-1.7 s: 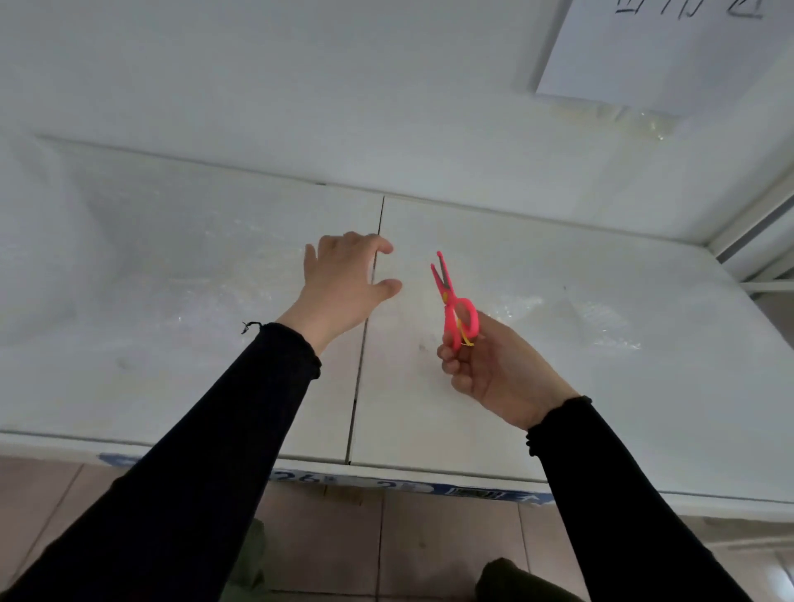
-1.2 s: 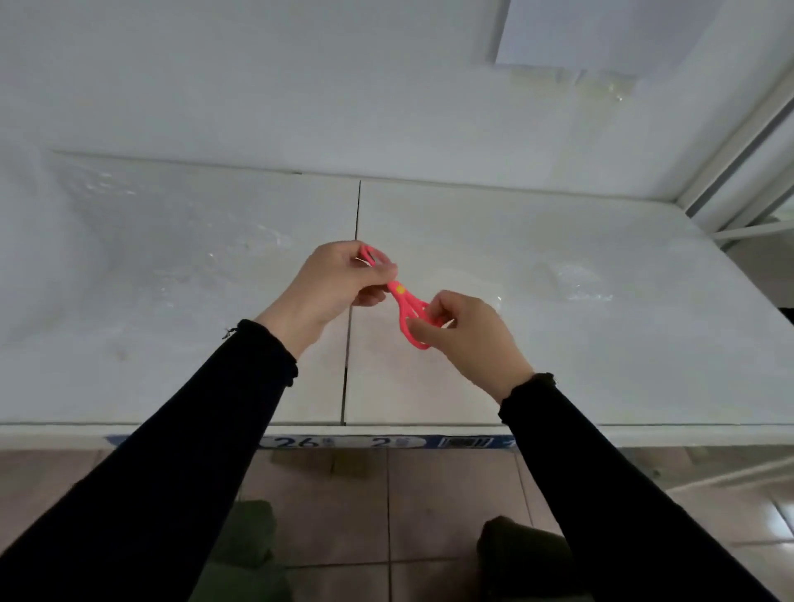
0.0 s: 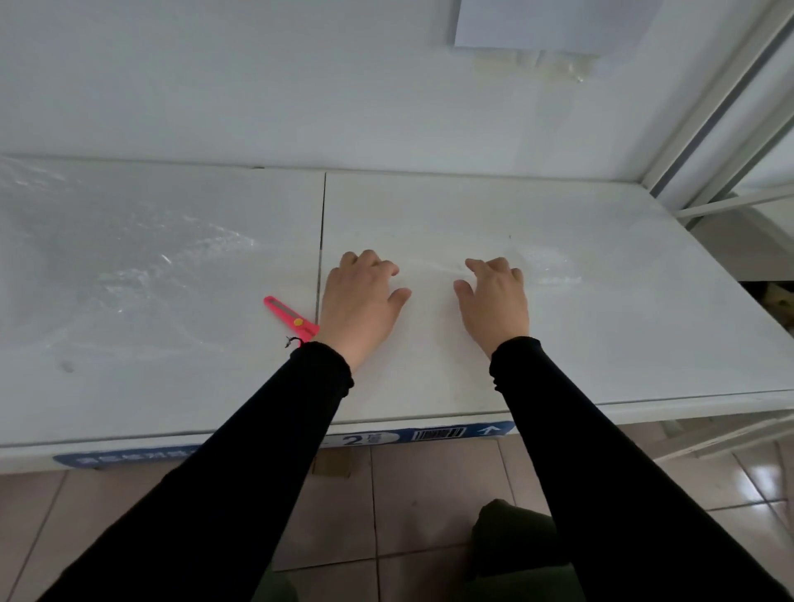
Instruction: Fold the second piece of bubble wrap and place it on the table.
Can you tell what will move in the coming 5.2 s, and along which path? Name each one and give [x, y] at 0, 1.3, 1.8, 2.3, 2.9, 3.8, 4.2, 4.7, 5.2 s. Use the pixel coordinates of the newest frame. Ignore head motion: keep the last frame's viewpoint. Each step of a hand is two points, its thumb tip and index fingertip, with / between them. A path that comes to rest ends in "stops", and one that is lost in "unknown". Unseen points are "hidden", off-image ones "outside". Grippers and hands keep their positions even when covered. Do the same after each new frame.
small bubble wrap piece: [437, 263] [280, 226] [316, 253] [370, 269] [384, 240] [485, 264] [572, 238] [568, 248] [566, 253]
left hand: [405, 283]/[393, 266] [275, 210]/[293, 186] [307, 231]/[334, 217] [341, 235]/[388, 253] [373, 272]/[370, 266] [459, 280]/[450, 281] [534, 239]/[530, 236] [540, 251]/[525, 239] [539, 266]/[538, 231]
right hand: [465, 280]/[471, 263] [386, 298]/[346, 271] [359, 290]/[351, 289] [406, 245]/[419, 253] [406, 248]/[418, 250] [494, 285]/[492, 289] [581, 255]/[590, 246] [588, 264]/[599, 259] [583, 279]/[574, 268]

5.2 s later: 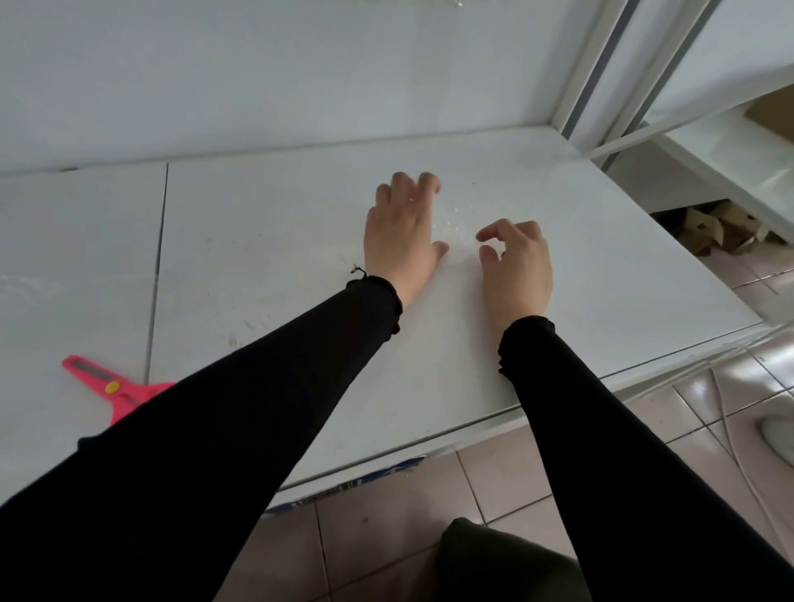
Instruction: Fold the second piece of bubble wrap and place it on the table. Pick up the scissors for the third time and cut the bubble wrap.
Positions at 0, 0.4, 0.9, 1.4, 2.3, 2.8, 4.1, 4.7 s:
pink scissors: [113, 387] [113, 387] [113, 387] [113, 387] [56, 374] [155, 327] [304, 163] [136, 359]
small bubble wrap piece: [457, 230] [456, 242] [406, 268] stops
left hand: [440, 244]/[432, 202] [460, 261]/[446, 235] [366, 281]/[365, 234] outside [10, 353]/[21, 363] [63, 434]/[55, 395] [102, 255]/[139, 205] outside
right hand: [493, 251]/[481, 239] [475, 249]/[476, 242] [430, 251]/[425, 227] [140, 390]/[139, 362] [126, 383]/[139, 368] [158, 373]/[204, 346] [289, 232]/[318, 202] [121, 412]/[150, 432]

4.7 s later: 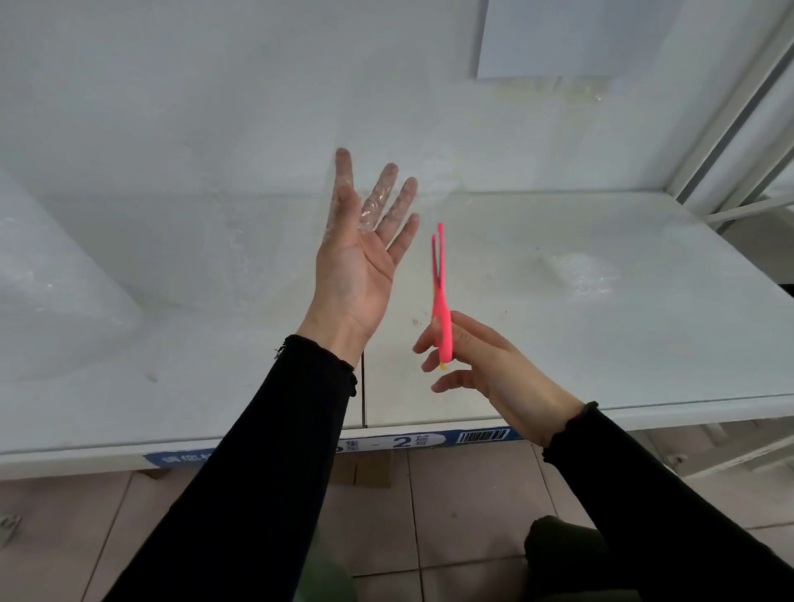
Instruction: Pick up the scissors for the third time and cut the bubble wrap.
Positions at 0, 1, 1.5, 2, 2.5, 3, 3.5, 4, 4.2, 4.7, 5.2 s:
pink scissors: [440, 295] [452, 267] [449, 267] [448, 266] [446, 267] [457, 260] [463, 254] [471, 245] [475, 239] [480, 233] [486, 226]
bubble wrap roll: [52, 279] [64, 283] [66, 285] [71, 288] [76, 288] [81, 286] [85, 287] [95, 282] [94, 281] [93, 278] [96, 274]
left hand: [355, 184]/[352, 152] [392, 195]/[395, 168] [421, 227]/[385, 170] [428, 225]/[376, 167] [426, 225]/[373, 169] [441, 233]/[392, 176] [446, 248]/[396, 188] [451, 264]/[397, 199] [458, 270]/[404, 200] [459, 275]/[413, 207] [467, 284]/[420, 220]
right hand: [432, 321]/[420, 345] [454, 289]/[446, 314] [454, 296]/[448, 318] [451, 297]/[440, 317] [447, 298]/[442, 319] [453, 294]/[449, 318] [455, 288]/[451, 308] [455, 278]/[455, 301] [459, 273]/[457, 293] [461, 271]/[465, 290] [465, 266]/[469, 289]

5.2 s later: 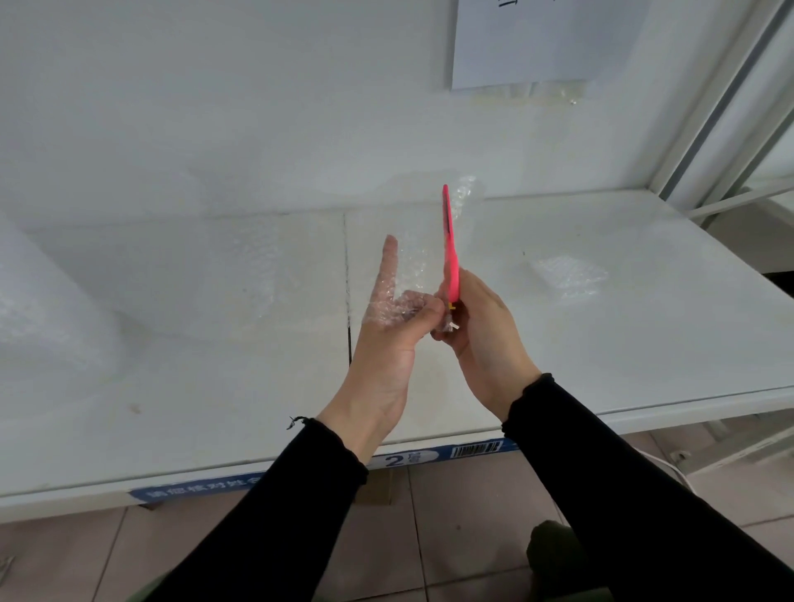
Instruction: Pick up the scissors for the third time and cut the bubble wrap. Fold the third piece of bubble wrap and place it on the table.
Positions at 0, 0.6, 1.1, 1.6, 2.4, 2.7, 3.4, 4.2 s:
pink scissors: [450, 246] [458, 237] [448, 241] [439, 250] [295, 349] [300, 354] stops
small bubble wrap piece: hidden hidden [386, 299] [386, 299] [386, 299] [386, 299] [390, 265] [426, 286]
bubble wrap roll: [47, 320] [51, 316] [42, 311] outside stops
left hand: [448, 298]/[398, 235] [455, 321]/[412, 254] [433, 334]/[393, 268] [376, 346]/[370, 354] [288, 331]/[269, 328] [318, 318]/[305, 306] [374, 272]/[368, 258] [412, 288]/[427, 263]
right hand: [446, 279]/[451, 302] [454, 261]/[458, 286] [443, 253]/[450, 282] [445, 272]/[441, 285] [326, 363]/[331, 362] [402, 296]/[433, 276] [425, 318]/[426, 310] [455, 310]/[424, 293]

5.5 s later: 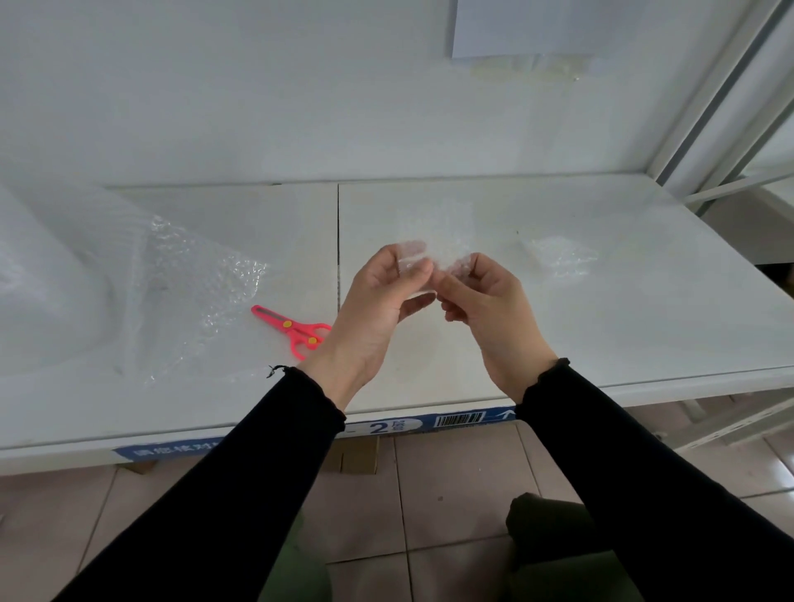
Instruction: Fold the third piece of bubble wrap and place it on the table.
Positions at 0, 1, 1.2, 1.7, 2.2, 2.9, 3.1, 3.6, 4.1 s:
small bubble wrap piece: [435, 245] [558, 221] [572, 219] [561, 241] [560, 251] [551, 259] [551, 260] [558, 254] [556, 233]
left hand: [426, 263]/[429, 251] [538, 223]/[529, 219] [553, 218]/[537, 210] [545, 234]/[532, 226] [541, 244]/[545, 235] [556, 272]/[536, 244] [555, 272]/[540, 241] [551, 247]/[519, 231] [549, 232]/[538, 219]
right hand: [433, 276]/[446, 284] [591, 239]/[610, 228] [603, 233]/[607, 224] [594, 249]/[584, 244] [583, 259]/[573, 256] [571, 271]/[562, 246] [566, 273]/[561, 248] [575, 257]/[595, 258] [567, 238]/[587, 231]

